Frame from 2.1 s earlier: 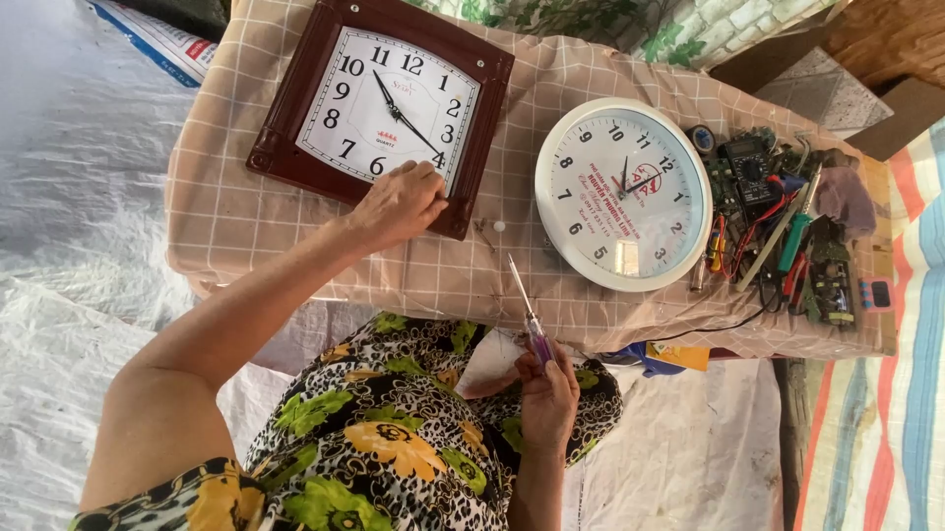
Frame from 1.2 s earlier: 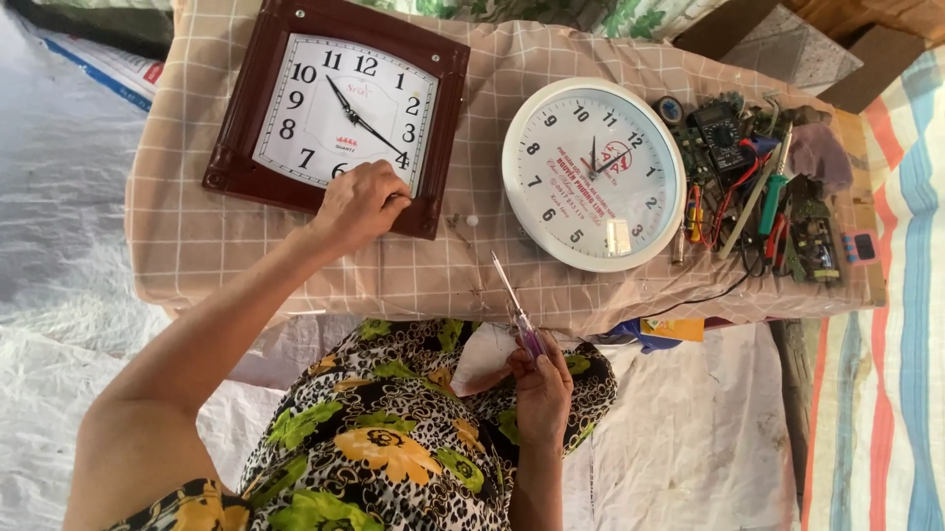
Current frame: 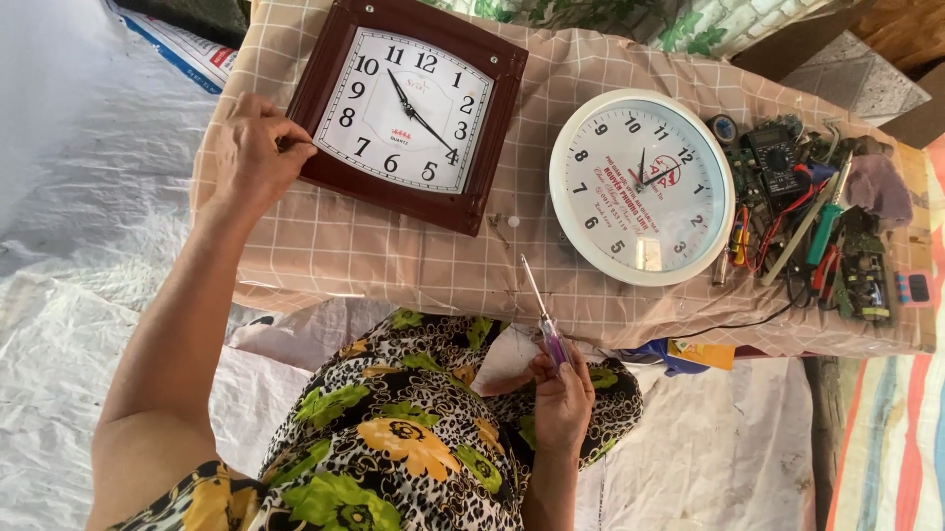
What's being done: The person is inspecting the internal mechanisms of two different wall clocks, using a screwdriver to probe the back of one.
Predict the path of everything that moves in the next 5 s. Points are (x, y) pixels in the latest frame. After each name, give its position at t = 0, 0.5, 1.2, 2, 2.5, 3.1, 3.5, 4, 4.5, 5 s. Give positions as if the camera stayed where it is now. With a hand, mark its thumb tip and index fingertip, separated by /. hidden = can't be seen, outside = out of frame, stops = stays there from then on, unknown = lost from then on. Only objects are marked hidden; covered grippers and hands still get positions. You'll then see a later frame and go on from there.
left hand: (310, 150)/(301, 155) (314, 146)/(308, 151) (306, 149)/(302, 153) (306, 148)/(299, 151) (298, 148)/(286, 153) (294, 158)/(280, 159) (288, 160)/(274, 173) (290, 162)/(274, 170) (295, 160)/(286, 165) (292, 161)/(286, 157)

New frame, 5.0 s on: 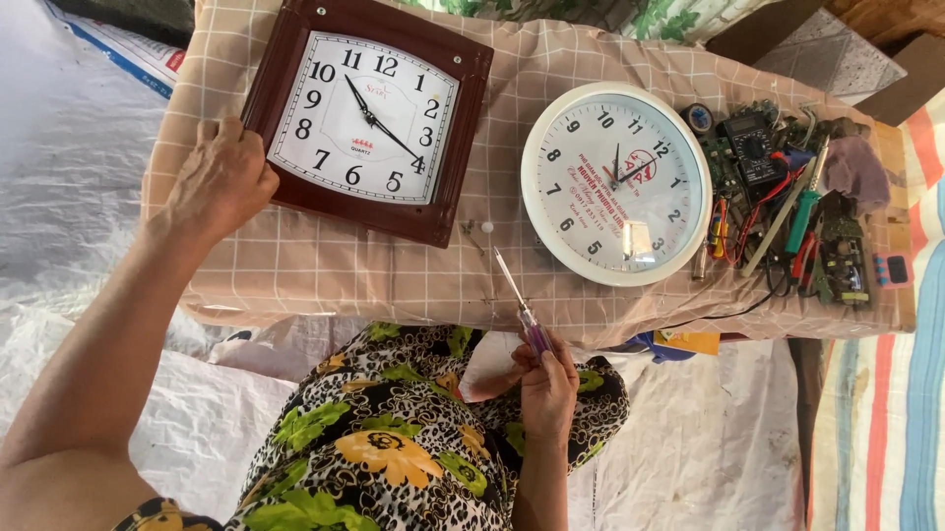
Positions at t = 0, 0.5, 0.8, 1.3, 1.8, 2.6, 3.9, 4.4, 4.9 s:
purple-handled screwdriver: (524, 310) (525, 306) (524, 306) (526, 303) (529, 307) (545, 273) (725, 279) (722, 257) (724, 248)
right hand: (546, 356)/(544, 328) (547, 351)/(545, 326) (546, 350)/(547, 325) (548, 347)/(545, 321) (552, 351)/(549, 327) (560, 317)/(568, 290) (719, 309)/(741, 290) (712, 272)/(737, 263) (706, 285)/(731, 277)

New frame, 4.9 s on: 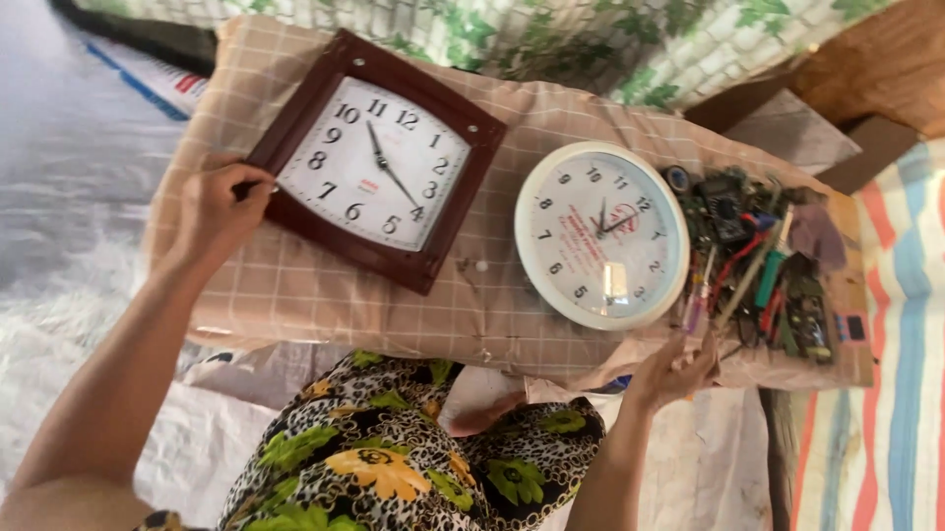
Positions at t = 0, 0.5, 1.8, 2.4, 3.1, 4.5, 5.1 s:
square brown wall clock: (374, 164) (379, 164) (330, 145) (338, 158) stops
left hand: (265, 190)/(268, 183) (268, 193)/(272, 191) (221, 173)/(221, 164) (343, 144)/(328, 103) (488, 136)/(478, 129) (697, 289)/(697, 294) (448, 269)/(441, 255)
right hand: (685, 334)/(707, 328) (621, 393)/(634, 382) (612, 396)/(615, 389) (617, 395)/(617, 388) (629, 413)/(626, 401) (641, 421)/(642, 410) (614, 400)/(614, 391)

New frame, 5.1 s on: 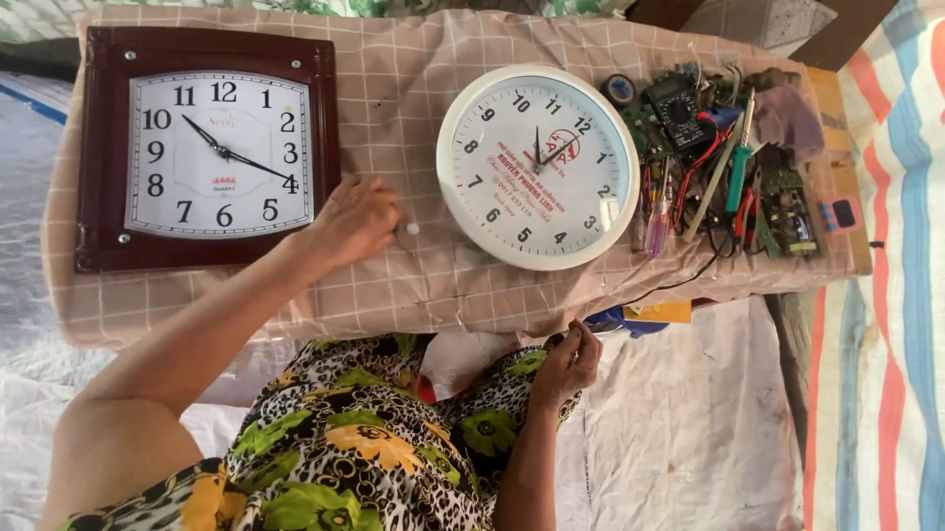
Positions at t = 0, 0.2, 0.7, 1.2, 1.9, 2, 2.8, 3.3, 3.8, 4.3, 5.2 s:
round white wall clock: (537, 167) (537, 167) (537, 167) (537, 167) (539, 164) (537, 164) (538, 168) (537, 166) (539, 170) (538, 170) (563, 185)
small white round cap: (412, 229) (412, 229) (412, 229) hidden hidden hidden hidden (391, 205) hidden hidden (392, 190)
left hand: (389, 238)/(377, 226) (394, 231)/(376, 226) (393, 194)/(376, 188) (415, 215)/(405, 218) (470, 159)/(447, 123) (477, 158)/(453, 125) (427, 203)/(421, 188) (401, 176)/(394, 183) (424, 187)/(419, 163) (467, 168)/(453, 145) (475, 186)/(467, 152)
right hand: (578, 330)/(576, 321) (578, 329)/(575, 321) (575, 327)/(572, 319) (572, 326)/(569, 320) (572, 276)/(586, 267) (570, 265)/(589, 257) (571, 236)/(579, 235) (567, 237)/(578, 233) (568, 238)/(579, 239) (568, 238)/(585, 236) (580, 262)/(601, 259)

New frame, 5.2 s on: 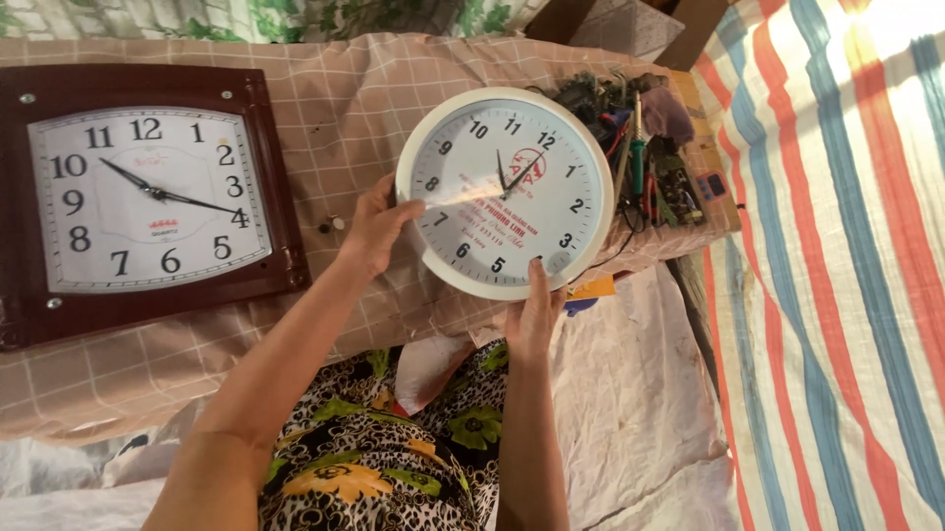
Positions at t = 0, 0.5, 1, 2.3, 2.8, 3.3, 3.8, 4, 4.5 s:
round white wall clock: (505, 193) (485, 204) (475, 207) (474, 209) (494, 210) (527, 206) (588, 178) (566, 167) (457, 195)
left hand: (425, 206)/(410, 174) (415, 205)/(401, 174) (412, 203)/(396, 175) (409, 205)/(392, 175) (417, 211)/(406, 178) (413, 204)/(419, 182) (428, 194)/(443, 186) (442, 169)/(461, 169) (349, 107)/(418, 125)
right hand: (536, 264)/(551, 257) (523, 268)/(531, 261) (520, 266)/(536, 261) (530, 272)/(532, 268) (538, 273)/(544, 270) (561, 274)/(583, 267) (589, 249)/(620, 247) (570, 238)/(604, 235) (491, 265)/(496, 243)

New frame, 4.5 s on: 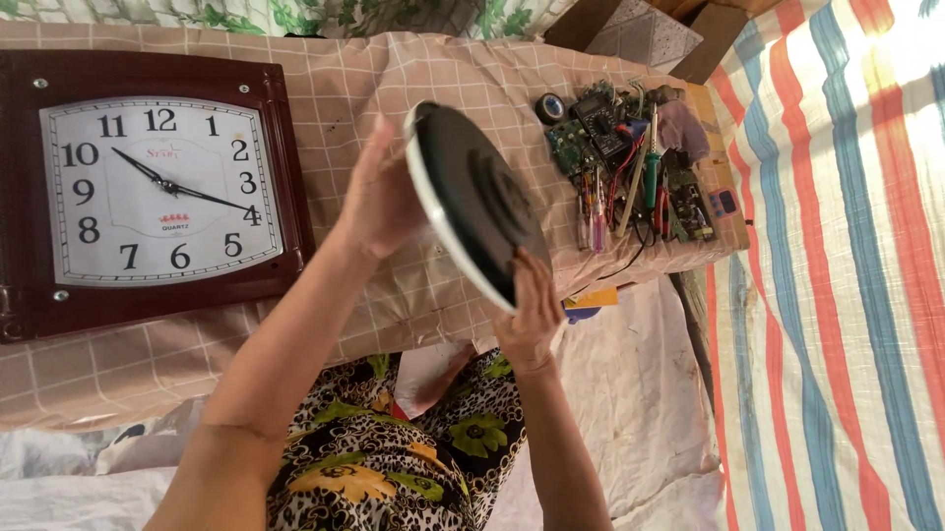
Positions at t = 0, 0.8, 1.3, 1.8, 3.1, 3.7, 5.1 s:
round white wall clock: (478, 207) (468, 223) (473, 218) (473, 208) stops
left hand: (380, 113)/(445, 133) (393, 177)/(405, 188) (396, 179)/(405, 185) (411, 183)/(402, 170) (341, 194)/(336, 193) (345, 207)/(332, 210) (346, 190)/(333, 198)
right hand: (507, 281)/(515, 258) (476, 297)/(511, 270) (477, 322)/(485, 311) (483, 305)/(482, 303) (481, 307)/(479, 300) (480, 320)/(482, 316) (477, 322)/(479, 318)

